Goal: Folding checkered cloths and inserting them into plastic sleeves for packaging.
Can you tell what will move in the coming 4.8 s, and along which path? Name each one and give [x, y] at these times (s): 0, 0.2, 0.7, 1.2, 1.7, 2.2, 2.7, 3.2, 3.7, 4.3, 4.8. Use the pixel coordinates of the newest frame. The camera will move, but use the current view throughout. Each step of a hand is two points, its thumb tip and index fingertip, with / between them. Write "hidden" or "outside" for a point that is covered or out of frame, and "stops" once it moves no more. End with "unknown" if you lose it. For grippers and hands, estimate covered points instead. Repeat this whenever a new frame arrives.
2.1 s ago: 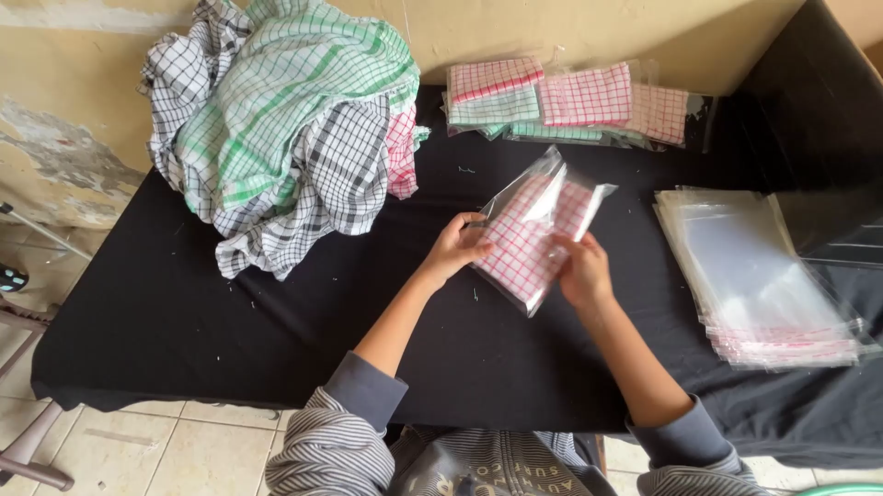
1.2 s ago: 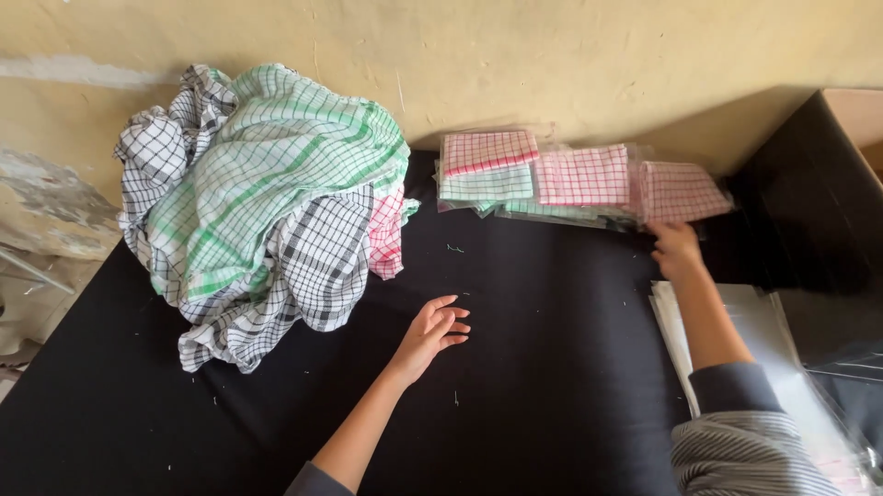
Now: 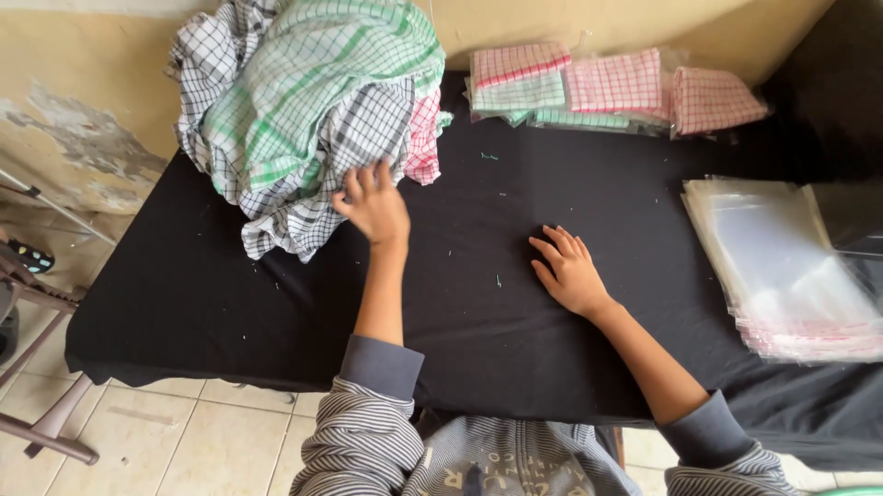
black and white checkered cloth: [370, 131] [388, 139] [427, 164] [435, 204] [486, 219] [572, 242] [535, 267] [539, 211] [532, 199] [528, 188] [527, 196]
left hand: [385, 166]/[388, 163] [425, 181]/[413, 184] [500, 206]/[484, 220] [416, 130]/[402, 101] [352, 131]/[332, 176] [425, 225]/[402, 219] [478, 210]/[456, 175] [430, 113]/[430, 118] [516, 227]/[511, 203] [510, 275]/[508, 254] [451, 270]/[460, 257]
right hand: [534, 266]/[530, 241] [532, 267]/[528, 243] [482, 252]/[510, 185] [520, 266]/[516, 266] [646, 282]/[617, 274] [772, 239]/[761, 238] [698, 267]/[678, 235] [724, 171]/[720, 177] [661, 194]/[673, 173] [518, 261]/[543, 240] [612, 252]/[603, 244]

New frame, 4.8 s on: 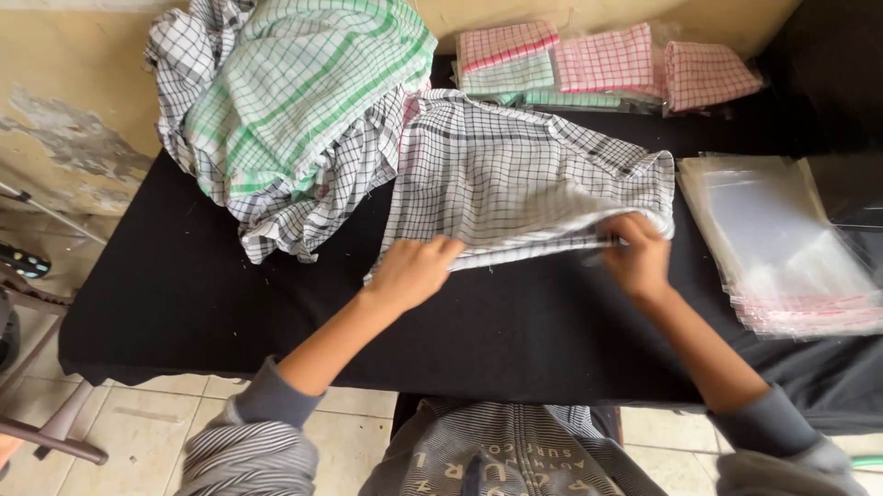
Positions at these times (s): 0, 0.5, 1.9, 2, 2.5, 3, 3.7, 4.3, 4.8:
black and white checkered cloth: [521, 186] [535, 234] [538, 218] [539, 218] [539, 216] [540, 216] [539, 216] [537, 214] [543, 221]
left hand: [447, 263]/[456, 250] [406, 335]/[380, 335] [398, 208]/[403, 181] [401, 212]/[407, 198] [535, 267]/[533, 254] [437, 237]/[433, 206] [534, 253]/[533, 216] [443, 228]/[431, 197] [461, 154]/[466, 153]
right hand: [610, 239]/[601, 231] [736, 368]/[684, 353] [706, 238]/[701, 241] [703, 239]/[703, 232] [530, 257]/[528, 238] [636, 248]/[652, 220] [540, 251]/[548, 215] [634, 241]/[653, 217] [631, 198]/[633, 194]

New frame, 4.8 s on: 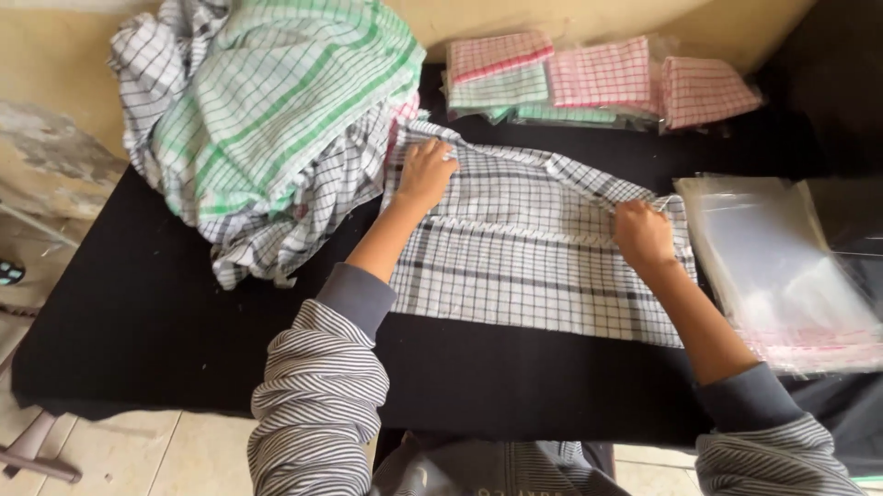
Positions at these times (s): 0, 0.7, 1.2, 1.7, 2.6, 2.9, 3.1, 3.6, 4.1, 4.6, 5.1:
black and white checkered cloth: [531, 241] [532, 247] [528, 267] [528, 271] [534, 267] [529, 268] [526, 269] [525, 273] [526, 260] [516, 265] [513, 262]
left hand: [447, 172]/[453, 172] [433, 156]/[432, 155] [377, 224]/[388, 233] [357, 285]/[374, 278] [492, 260]/[498, 229] [410, 226]/[414, 205] [401, 227]/[359, 209] [377, 231]/[395, 219] [377, 277]/[373, 205] [376, 297]/[371, 218] [372, 289]/[370, 213]
right hand: [621, 218]/[623, 214] [621, 214]/[645, 202] [693, 291]/[660, 256] [694, 341]/[669, 307] [586, 253]/[593, 226] [643, 249]/[655, 228] [654, 262]/[676, 252] [693, 278]/[676, 271] [671, 275]/[682, 231] [587, 270]/[595, 249] [618, 254]/[640, 246]

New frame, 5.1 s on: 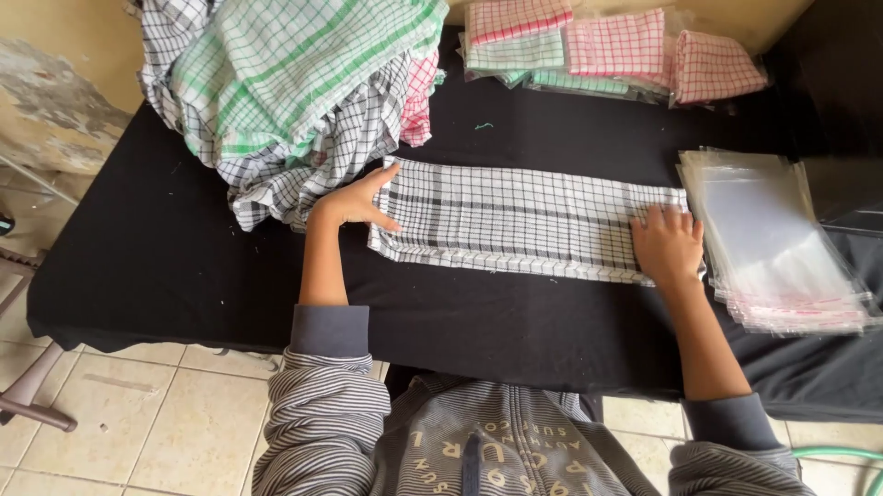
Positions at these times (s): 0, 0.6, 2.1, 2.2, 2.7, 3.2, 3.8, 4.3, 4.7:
black and white checkered cloth: [533, 222] [572, 226] [590, 224] [591, 225] [590, 225] [596, 229] [582, 231] [595, 226] [594, 231]
left hand: [397, 238]/[396, 166] [449, 203]/[438, 129] [521, 268]/[520, 202] [519, 270]/[518, 196] [515, 275]/[504, 190] [517, 231]/[508, 201] [511, 248]/[499, 173] [568, 199]/[557, 157] [557, 243]/[556, 201]
right hand: [632, 221]/[653, 214] [514, 182]/[494, 179] [565, 204]/[576, 173] [530, 201]/[534, 170] [527, 204]/[549, 178] [547, 187]/[550, 165] [565, 181]/[536, 182] [604, 177]/[545, 179] [577, 190]/[577, 183]

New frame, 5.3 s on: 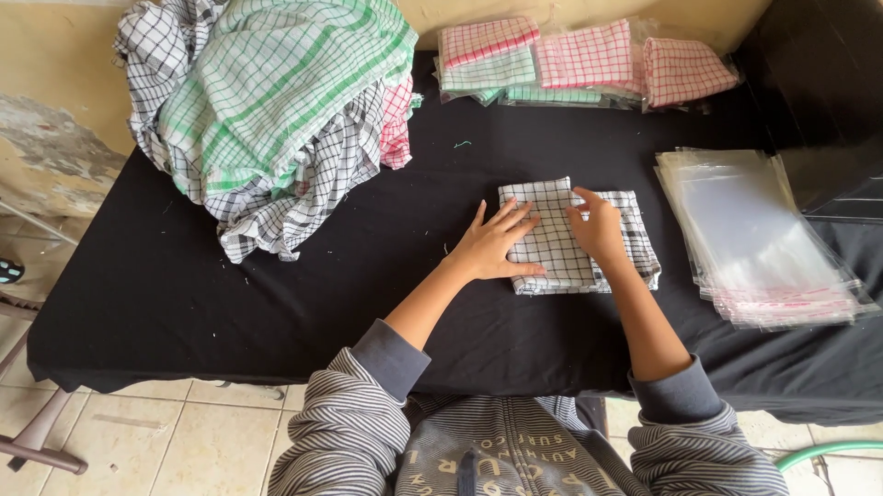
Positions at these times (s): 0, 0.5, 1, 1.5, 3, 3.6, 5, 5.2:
black and white checkered cloth: [578, 240] [580, 239] [581, 238] [571, 240] [584, 241] [580, 244] [535, 238] [535, 238]
left hand: [545, 274]/[539, 219] [545, 287]/[533, 218] [537, 242]/[518, 202] [529, 230]/[514, 196] [571, 273]/[574, 239] [570, 294]/[553, 230] [545, 284]/[548, 220] [545, 284]/[547, 220]
right hand: [572, 207]/[576, 188] [532, 216]/[542, 193] [588, 205]/[599, 178] [522, 207]/[527, 192] [599, 224]/[614, 197] [561, 229]/[576, 199] [717, 243]/[729, 238] [721, 234]/[743, 246]

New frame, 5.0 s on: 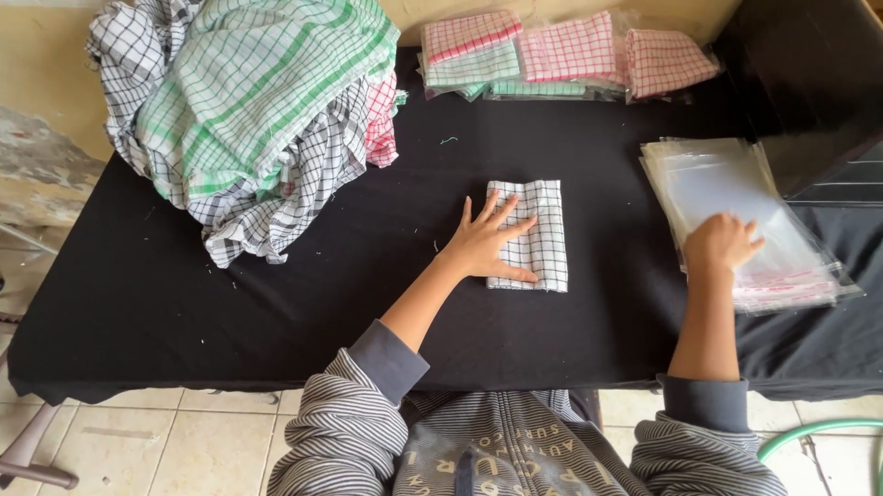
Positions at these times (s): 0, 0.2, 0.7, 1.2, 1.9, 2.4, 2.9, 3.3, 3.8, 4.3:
clear plastic sleeve: [742, 220] [742, 218] [749, 199] [540, 181] [480, 153] [488, 148] [513, 172] [504, 169] [468, 148] [468, 145]
left hand: [534, 282]/[535, 217] [534, 282]/[534, 217] [533, 281]/[533, 216] [536, 223]/[546, 211] [494, 192]/[491, 173] [505, 200]/[498, 179] [474, 175]/[495, 178] [492, 192]/[491, 174] [459, 172]/[449, 153] [456, 174]/[446, 152]
right hand: [703, 235]/[715, 230] [708, 225]/[729, 236] [735, 196]/[736, 189] [515, 211]/[509, 200] [558, 193]/[550, 199] [583, 191]/[577, 191] [510, 242]/[509, 226] [491, 251]/[506, 212] [560, 205]/[579, 193] [539, 196]/[551, 202]

